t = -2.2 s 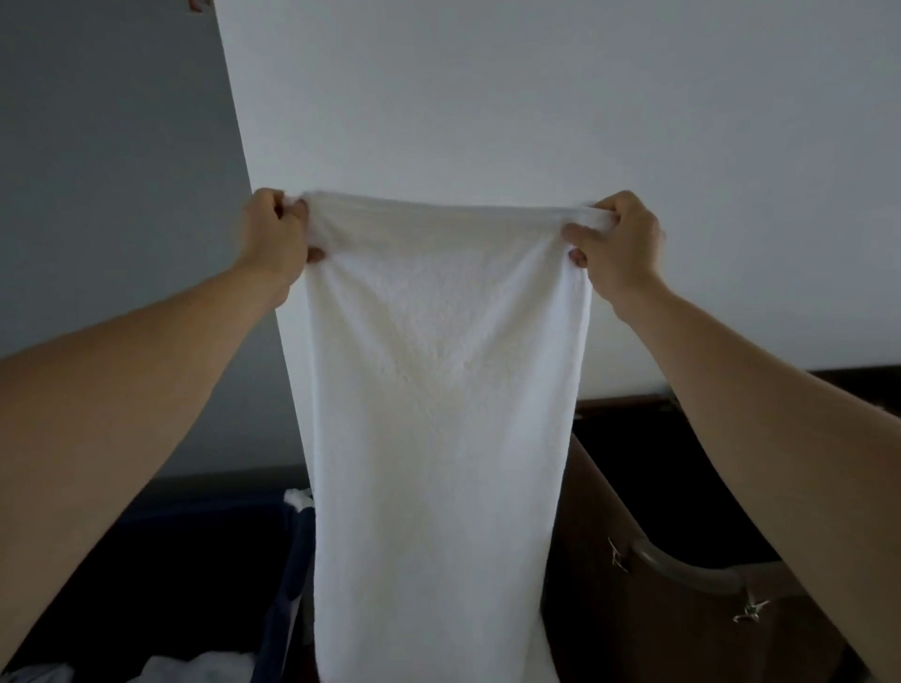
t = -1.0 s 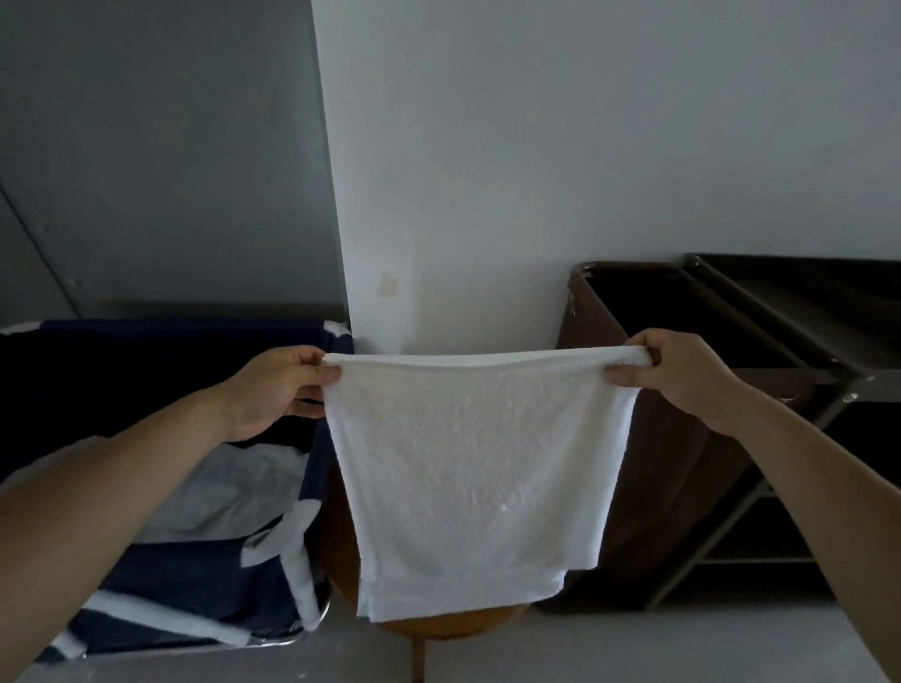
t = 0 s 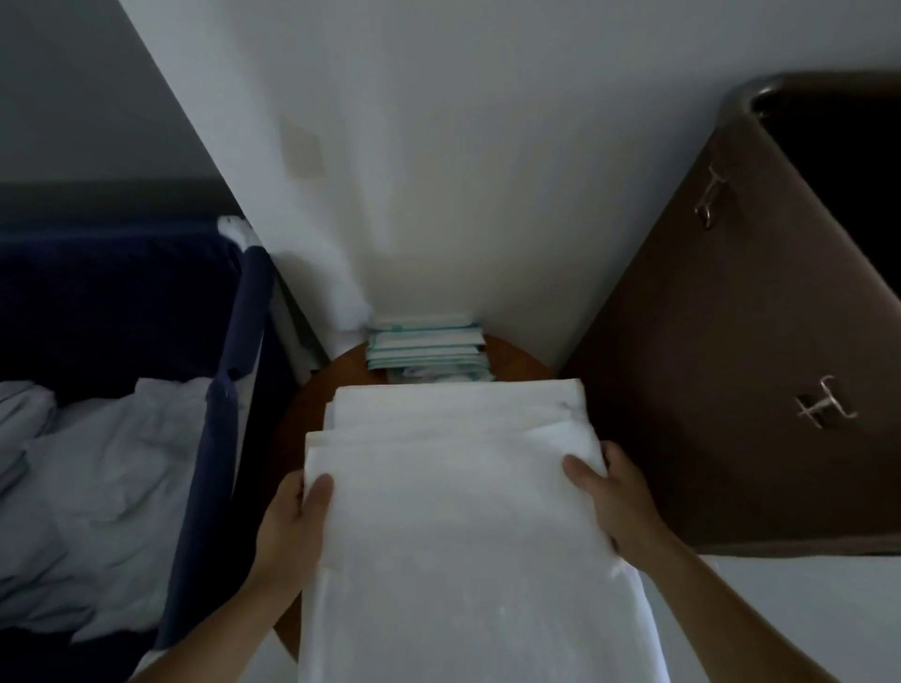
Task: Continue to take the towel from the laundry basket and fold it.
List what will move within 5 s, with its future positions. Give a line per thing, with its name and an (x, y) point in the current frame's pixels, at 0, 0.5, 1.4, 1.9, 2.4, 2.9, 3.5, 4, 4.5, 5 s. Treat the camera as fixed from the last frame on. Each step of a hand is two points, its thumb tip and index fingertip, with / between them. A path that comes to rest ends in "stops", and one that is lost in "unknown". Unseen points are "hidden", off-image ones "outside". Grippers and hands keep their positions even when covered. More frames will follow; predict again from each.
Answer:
white towel: (472, 556) (472, 550) (474, 529) (463, 522) (462, 516) (464, 509) (462, 469) (466, 474) stops
left hand: (325, 474)/(327, 483) (325, 447)/(323, 451) (331, 646)/(305, 650) outside outside (323, 661)/(333, 624) (333, 617)/(333, 605) (320, 635)/(321, 643) (321, 647)/(322, 654) (343, 648)/(316, 643)
right hand: (564, 459)/(574, 450) (551, 433)/(565, 429) (601, 611)/(630, 617) (635, 673)/outside (618, 677)/(631, 673) (627, 651)/(625, 609) (609, 611)/(617, 598) (619, 623)/(623, 611) (622, 620)/(627, 593) (620, 618)/(631, 585)

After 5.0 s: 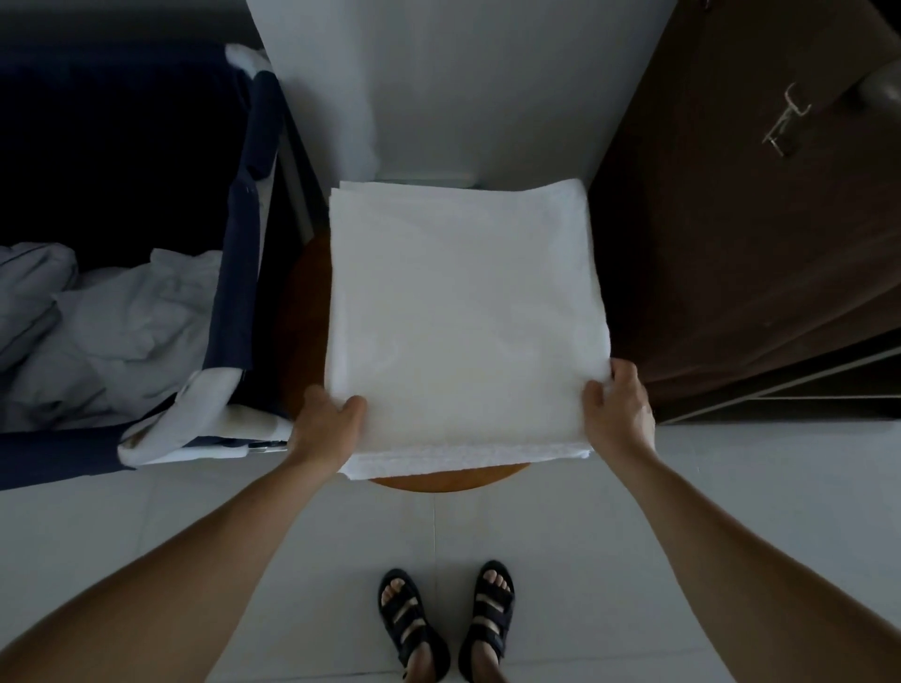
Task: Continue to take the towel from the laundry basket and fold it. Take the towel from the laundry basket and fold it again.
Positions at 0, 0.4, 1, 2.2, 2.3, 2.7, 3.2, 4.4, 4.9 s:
white towel: (465, 318) (474, 290) stops
left hand: (358, 401)/(335, 402) (421, 375)/(397, 326) (394, 390)/(382, 341) (18, 273)/(4, 252) (42, 285)/(32, 266) (113, 314)/(104, 296) (107, 283)/(108, 277) unknown
right hand: (595, 387)/(607, 367) (495, 381)/(514, 331) (487, 377)/(507, 333) (96, 292)/(121, 251) (105, 305)/(130, 264) (140, 343)/(187, 294) (143, 302)/(154, 292) unknown

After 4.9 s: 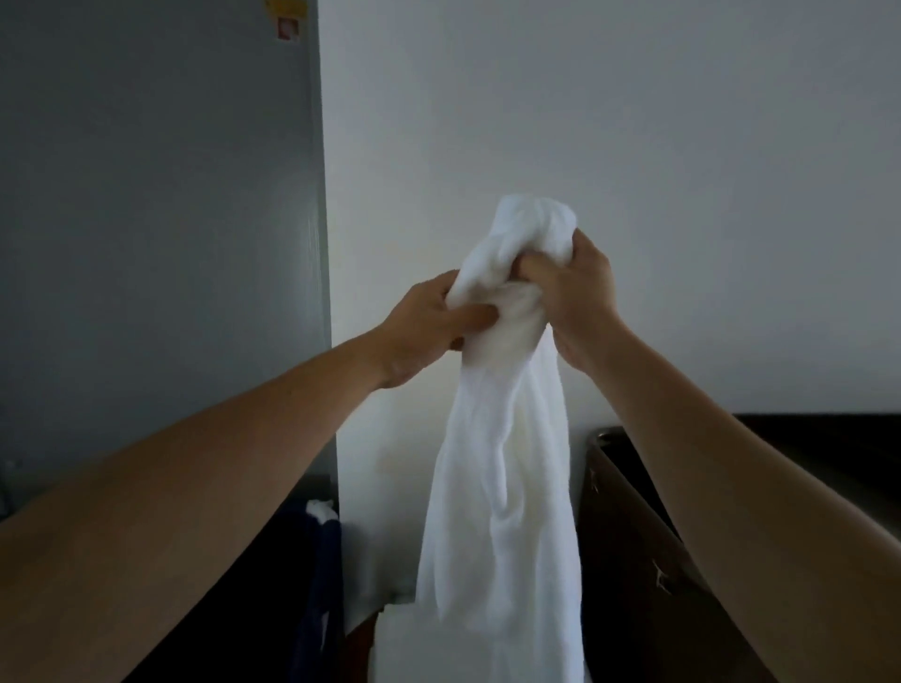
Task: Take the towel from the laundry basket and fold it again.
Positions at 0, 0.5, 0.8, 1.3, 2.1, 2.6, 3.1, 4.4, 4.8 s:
white towel: (504, 444) (531, 564) (562, 562) (510, 568) (561, 528) (546, 563) (556, 540) (565, 579) (516, 536)
left hand: (491, 317)/(495, 298) (496, 386)/(471, 410) (482, 436)/(478, 431) (502, 425)/(490, 425) (469, 451)/(474, 462) (518, 433)/(501, 429) (420, 327)/(422, 342) (557, 440)/(557, 414) (457, 307)/(443, 326)
right hand: (519, 269)/(526, 258) (546, 416)/(561, 443) (573, 448)/(546, 421) (522, 382)/(532, 387) (578, 300)/(580, 308) (550, 379)/(571, 387) (572, 402)/(600, 403) (549, 413)/(564, 408) (587, 434)/(583, 449)

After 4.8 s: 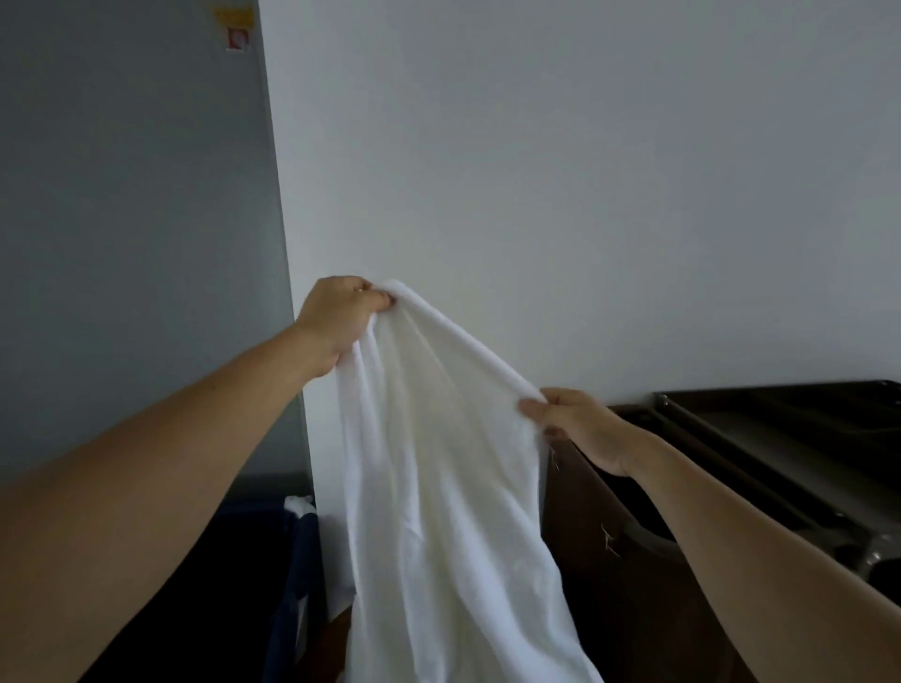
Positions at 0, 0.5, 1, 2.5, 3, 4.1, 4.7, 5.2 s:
white towel: (448, 500) (456, 534) (445, 520) (469, 589) (473, 584) (462, 439) (494, 441) (506, 423)
left hand: (390, 297)/(380, 316) (378, 383)/(365, 362) (399, 342)/(392, 362) (449, 407)/(475, 430) (447, 409)/(491, 445) (453, 313)/(452, 305) (466, 369)/(438, 391) (439, 408)/(452, 427)
right hand: (515, 407)/(516, 422) (489, 410)/(499, 403) (504, 448)/(514, 453) (458, 398)/(478, 436) (455, 422)/(471, 442) (459, 228)/(447, 252) (513, 225)/(500, 256) (559, 146)/(577, 184)

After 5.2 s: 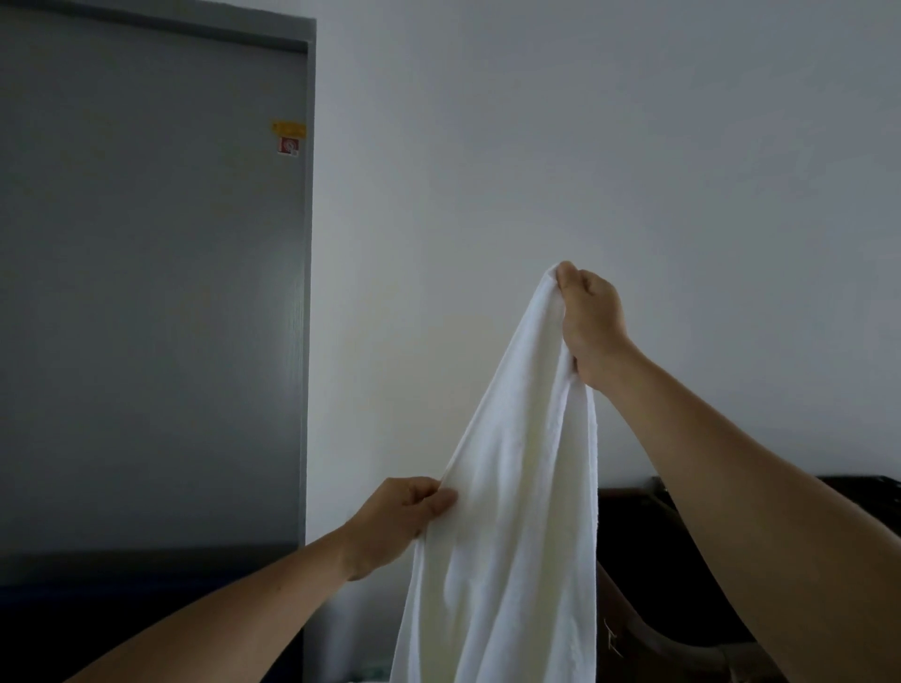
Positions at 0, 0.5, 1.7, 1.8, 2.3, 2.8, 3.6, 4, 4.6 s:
white towel: (514, 507) (517, 523) (509, 569) (516, 554) (535, 539) (492, 543) (495, 608) (481, 609) (477, 489)
left hand: (450, 488)/(460, 507) (405, 508)/(413, 501) (454, 475)/(443, 488) (430, 487)/(418, 502) (366, 477)/(357, 492) (416, 360)/(410, 372) (484, 453)/(480, 457) (507, 460)/(479, 473) (453, 282)/(470, 279)
right hand: (564, 266)/(579, 298) (610, 270)/(630, 300) (528, 369)/(531, 403) (549, 346)/(558, 381) (612, 343)/(614, 376) (615, 362)/(615, 393) (507, 441)/(509, 469) (518, 441)/(482, 470) (536, 406)/(518, 385)

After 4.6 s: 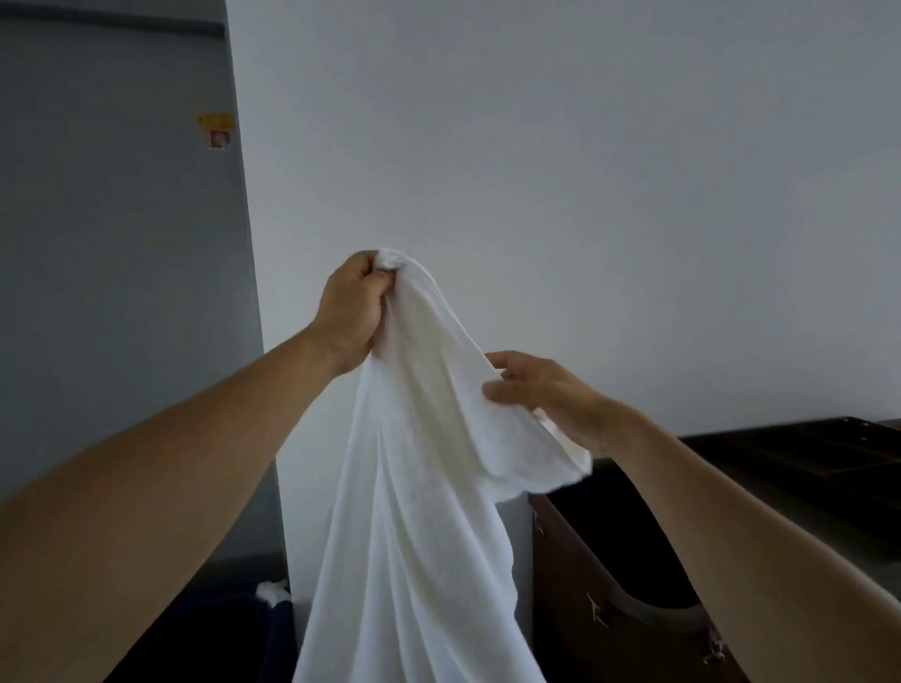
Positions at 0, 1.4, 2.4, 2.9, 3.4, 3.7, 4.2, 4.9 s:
white towel: (429, 486) (428, 544) (438, 530) (443, 540) (427, 538) (427, 536) (429, 444) (441, 451)
left hand: (389, 269)/(405, 265) (396, 332)/(404, 336) (353, 354)/(357, 364) (374, 364)/(380, 370) (345, 364)/(347, 369) (344, 362)/(347, 371) (292, 262)/(300, 269) (288, 266)/(291, 263)
right hand: (479, 393)/(465, 372) (477, 524)/(500, 488) (565, 482)/(564, 488) (586, 515)/(593, 510) (576, 501)/(579, 484) (574, 512)/(570, 537) (551, 302)/(580, 310) (576, 257)/(595, 237)

